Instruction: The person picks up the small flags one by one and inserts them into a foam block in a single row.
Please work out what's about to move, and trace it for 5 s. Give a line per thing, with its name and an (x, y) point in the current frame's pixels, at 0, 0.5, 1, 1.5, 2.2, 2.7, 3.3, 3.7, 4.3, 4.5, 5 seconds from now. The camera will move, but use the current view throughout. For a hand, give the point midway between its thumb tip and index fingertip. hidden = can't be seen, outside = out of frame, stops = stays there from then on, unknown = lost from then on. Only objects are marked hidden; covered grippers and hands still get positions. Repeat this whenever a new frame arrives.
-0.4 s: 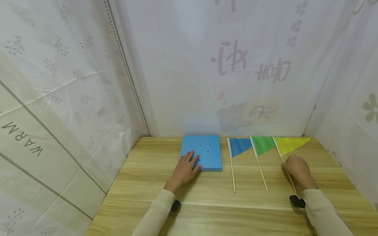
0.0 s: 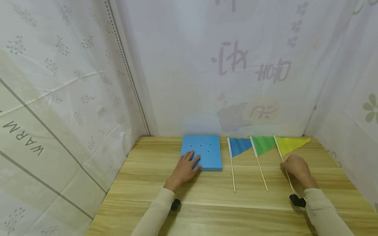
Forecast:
yellow pennant flag on a stick: (286, 146) (282, 137) (271, 125) (255, 110) (231, 102) (214, 101) (201, 100) (194, 103) (191, 106) (191, 105) (189, 108)
right hand: (283, 168) (280, 163) (270, 154) (252, 140) (225, 133) (209, 131) (197, 129) (190, 130) (185, 131) stops

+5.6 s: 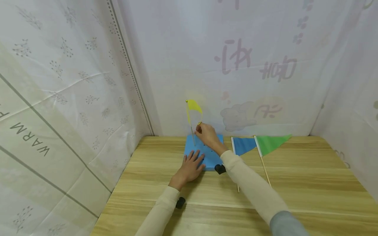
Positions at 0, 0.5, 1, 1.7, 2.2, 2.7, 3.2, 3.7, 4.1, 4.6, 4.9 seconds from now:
green pennant flag on a stick: (266, 145) (266, 145) (266, 145) (266, 145) (266, 145) (266, 145) (266, 141) (261, 130) (256, 120) (246, 110) (238, 106)
right hand: (191, 132) (210, 133) (241, 139) (260, 162) (262, 166) (263, 166) (262, 163) (256, 155) (250, 147) (238, 140) (230, 134)

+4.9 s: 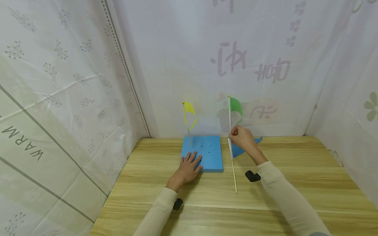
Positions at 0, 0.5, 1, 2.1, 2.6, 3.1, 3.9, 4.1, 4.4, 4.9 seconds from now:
green pennant flag on a stick: (234, 107) (222, 103) (213, 106) (204, 113) stops
right hand: (227, 135) (215, 130) (203, 127) (195, 131) (201, 132) (218, 134) (234, 152) (233, 158) (233, 164) (232, 167)

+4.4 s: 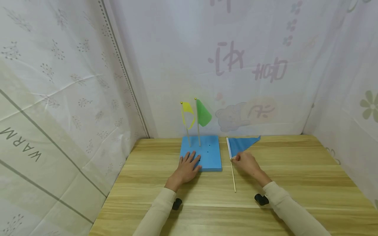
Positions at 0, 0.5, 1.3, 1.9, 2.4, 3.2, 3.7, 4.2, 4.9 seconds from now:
blue pennant flag on a stick: (237, 146) (236, 145) (238, 145) (236, 136) (233, 120) (217, 106) (213, 102) (211, 103) (209, 108)
right hand: (231, 163) (231, 167) (233, 167) (231, 158) (227, 148) (212, 131) (206, 126) (204, 127) (203, 130)

